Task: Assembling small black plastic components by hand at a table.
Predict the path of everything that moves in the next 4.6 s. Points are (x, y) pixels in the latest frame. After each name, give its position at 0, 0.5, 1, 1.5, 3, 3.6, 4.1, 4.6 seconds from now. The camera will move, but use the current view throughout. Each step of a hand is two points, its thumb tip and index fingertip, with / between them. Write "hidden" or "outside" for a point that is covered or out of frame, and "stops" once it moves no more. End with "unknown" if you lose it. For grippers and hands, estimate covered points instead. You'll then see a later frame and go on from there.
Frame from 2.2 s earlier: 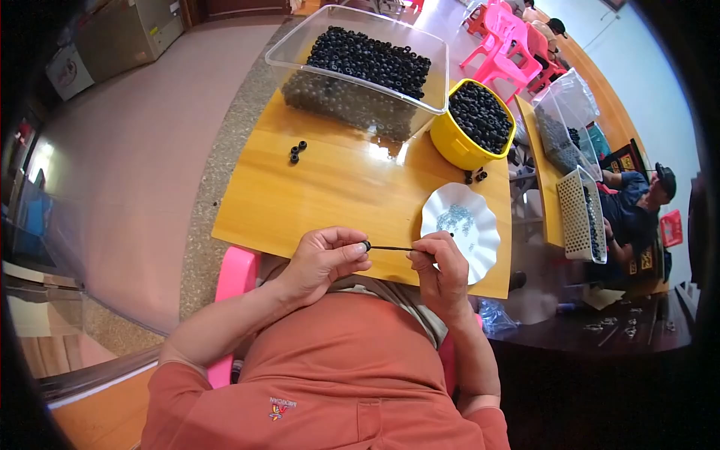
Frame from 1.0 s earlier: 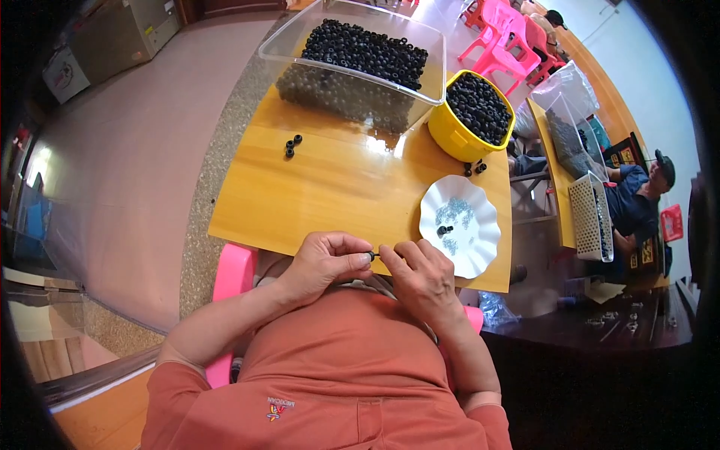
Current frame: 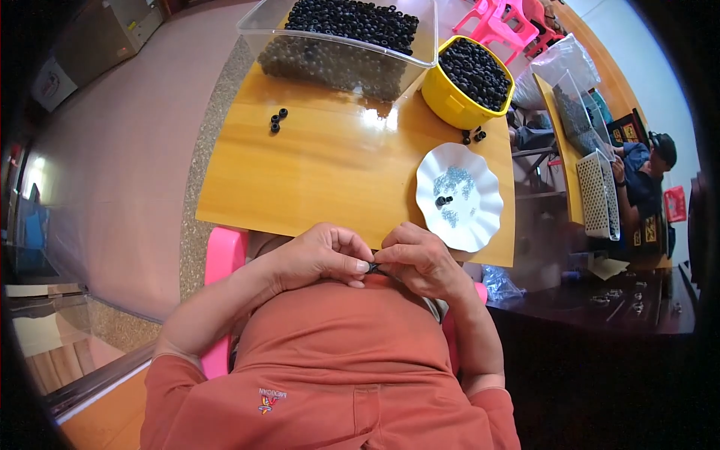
thin black metal tool: hidden hidden hidden hidden (401, 264) (400, 264) (403, 280) (403, 271)
left hand: (365, 265)/(368, 260) (364, 273)/(369, 268) (365, 278)/(370, 273) (365, 281)/(370, 276) (366, 263)/(373, 258) (363, 258)/(366, 255) (360, 252)/(362, 249) (362, 253)/(365, 248)
right hand: (390, 263)/(380, 259) (388, 271)/(377, 267) (384, 276)/(377, 272) (383, 281)/(377, 274) (380, 270)/(381, 261) (376, 266)/(378, 254) (371, 266)/(372, 248) (375, 256)/(378, 245)

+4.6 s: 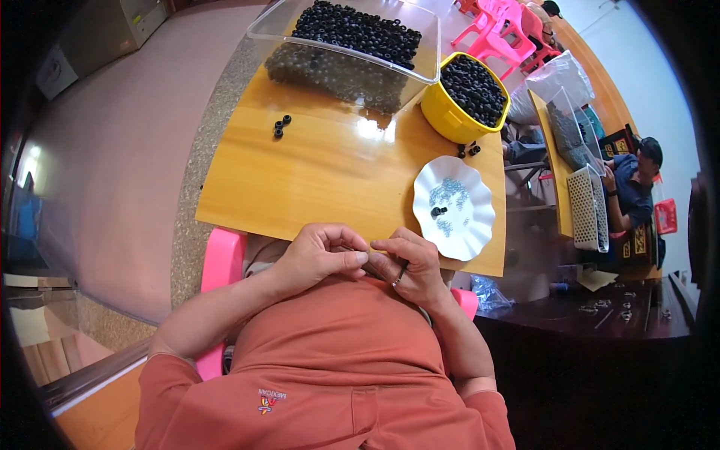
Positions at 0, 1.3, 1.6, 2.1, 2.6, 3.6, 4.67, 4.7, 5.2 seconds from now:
thin black metal tool: (401, 273) (387, 260) (389, 257) (405, 253) (412, 274) (420, 254) (412, 270) stops
small black plastic wheel: hidden (373, 262) (372, 260) (368, 254) (367, 250) (365, 241) (374, 249) stops
left hand: (361, 255)/(365, 250) (368, 267)/(365, 262) (366, 263)/(363, 259) (362, 259)/(358, 256) (367, 261)/(365, 257) (356, 242)/(366, 232) (363, 249)/(373, 240) stops
right hand: (373, 258)/(377, 247) (371, 247)/(374, 247) (381, 253)/(377, 244) (388, 246)/(387, 233) (380, 263)/(377, 251) (394, 243)/(395, 240) (384, 252)/(387, 244) stops

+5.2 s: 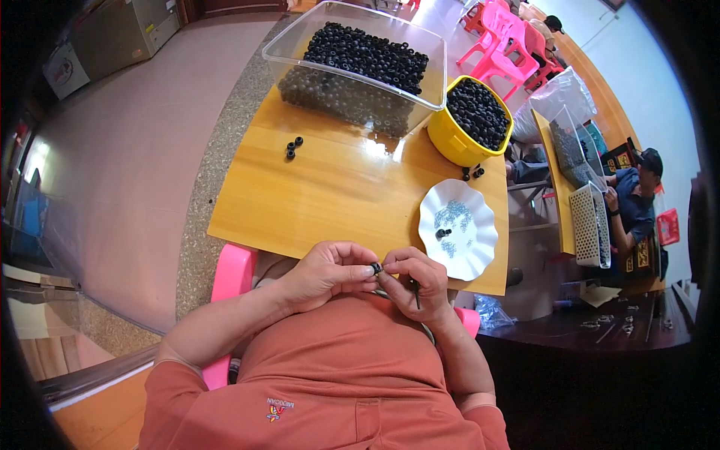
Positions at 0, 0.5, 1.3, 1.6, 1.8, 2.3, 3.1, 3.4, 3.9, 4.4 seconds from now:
thin black metal tool: (414, 289) (405, 292) (410, 275) (409, 276) (410, 280) (402, 299) (498, 246) (505, 233) (504, 212) (481, 190)
right hand: (385, 273)/(390, 267) (385, 269)/(383, 259) (380, 278)/(385, 269) (382, 279)/(385, 271) (379, 278)/(384, 266) (380, 266)/(380, 255) (485, 243)/(490, 226) (503, 232)/(505, 227) (499, 213)/(503, 209) (488, 213)/(488, 204)

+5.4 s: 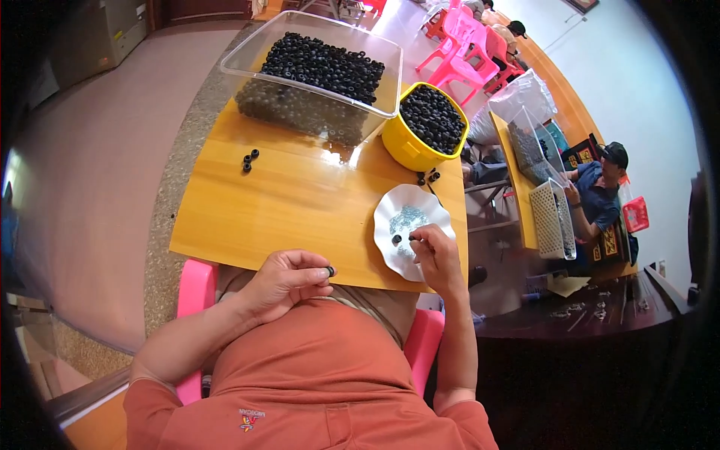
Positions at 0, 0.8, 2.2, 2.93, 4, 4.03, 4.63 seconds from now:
small black plastic wheel: (330, 271) (331, 272) (340, 278) (341, 277) (339, 271) (339, 269) (336, 254)
small black plastic insert: (412, 237) (377, 263) (342, 278) (341, 277) hidden hidden hidden
left hand: (321, 271)/(325, 265) (322, 272)/(326, 266) (331, 277)/(338, 272) (331, 277)/(336, 272) (330, 270)/(335, 267) (329, 269)/(335, 265) (325, 255)/(326, 249)
right hand: (416, 242)/(415, 238) (380, 266)/(379, 263) (347, 280)/(348, 281) (347, 278)/(348, 277) (341, 279)/(341, 266) (340, 280)/(341, 264) (337, 260)/(341, 241)

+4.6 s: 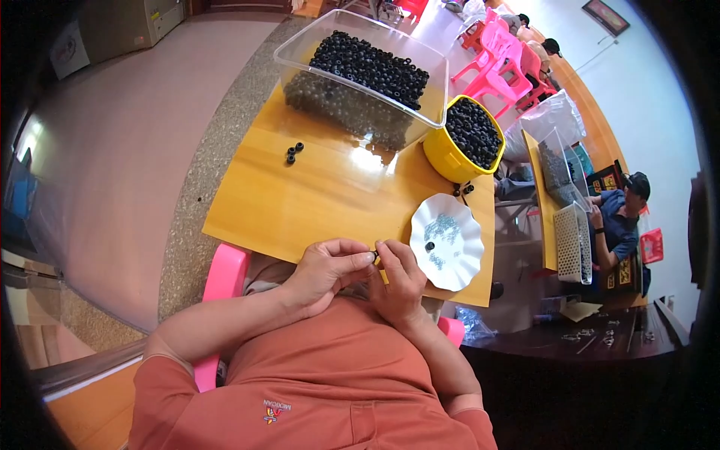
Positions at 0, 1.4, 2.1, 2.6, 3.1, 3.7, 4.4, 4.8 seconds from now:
small black plastic wheel: (375, 255) (374, 259) (369, 261) (382, 260) (457, 205) hidden hidden hidden
left hand: (364, 255)/(365, 249) (362, 253)/(368, 253) (359, 255)/(365, 254) (356, 252)/(362, 248) (355, 259)/(360, 254) (365, 263)/(368, 256) (349, 256)/(352, 251) (340, 255)/(344, 249)
right hand: (374, 261)/(381, 244) (370, 264)/(379, 249) (366, 266)/(378, 250) (375, 265)/(387, 250) (452, 213)/(464, 203) (507, 149)/(510, 142) (498, 164)/(497, 157) (494, 155)/(495, 147)

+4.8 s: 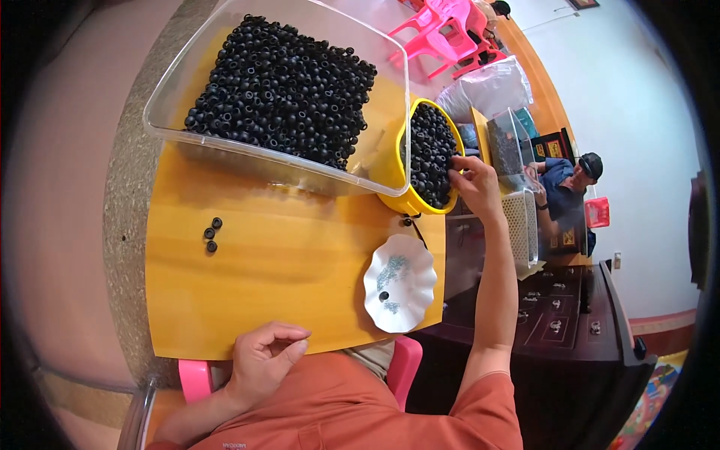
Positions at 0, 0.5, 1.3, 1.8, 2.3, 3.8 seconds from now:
small black plastic wheel: (216, 223) (216, 223) (216, 223) (216, 223) (216, 223) (307, 328)
left hand: (302, 345)/(304, 337) (305, 344)/(307, 338) (307, 341)/(311, 334) (313, 337)/(315, 329) (319, 339)/(318, 331) (296, 328)/(300, 319)
right hand: (451, 173)/(452, 160) (449, 154)/(450, 148) (459, 195)/(458, 189) (393, 271)/(394, 264) (262, 246)/(254, 223) (308, 335)/(313, 325)

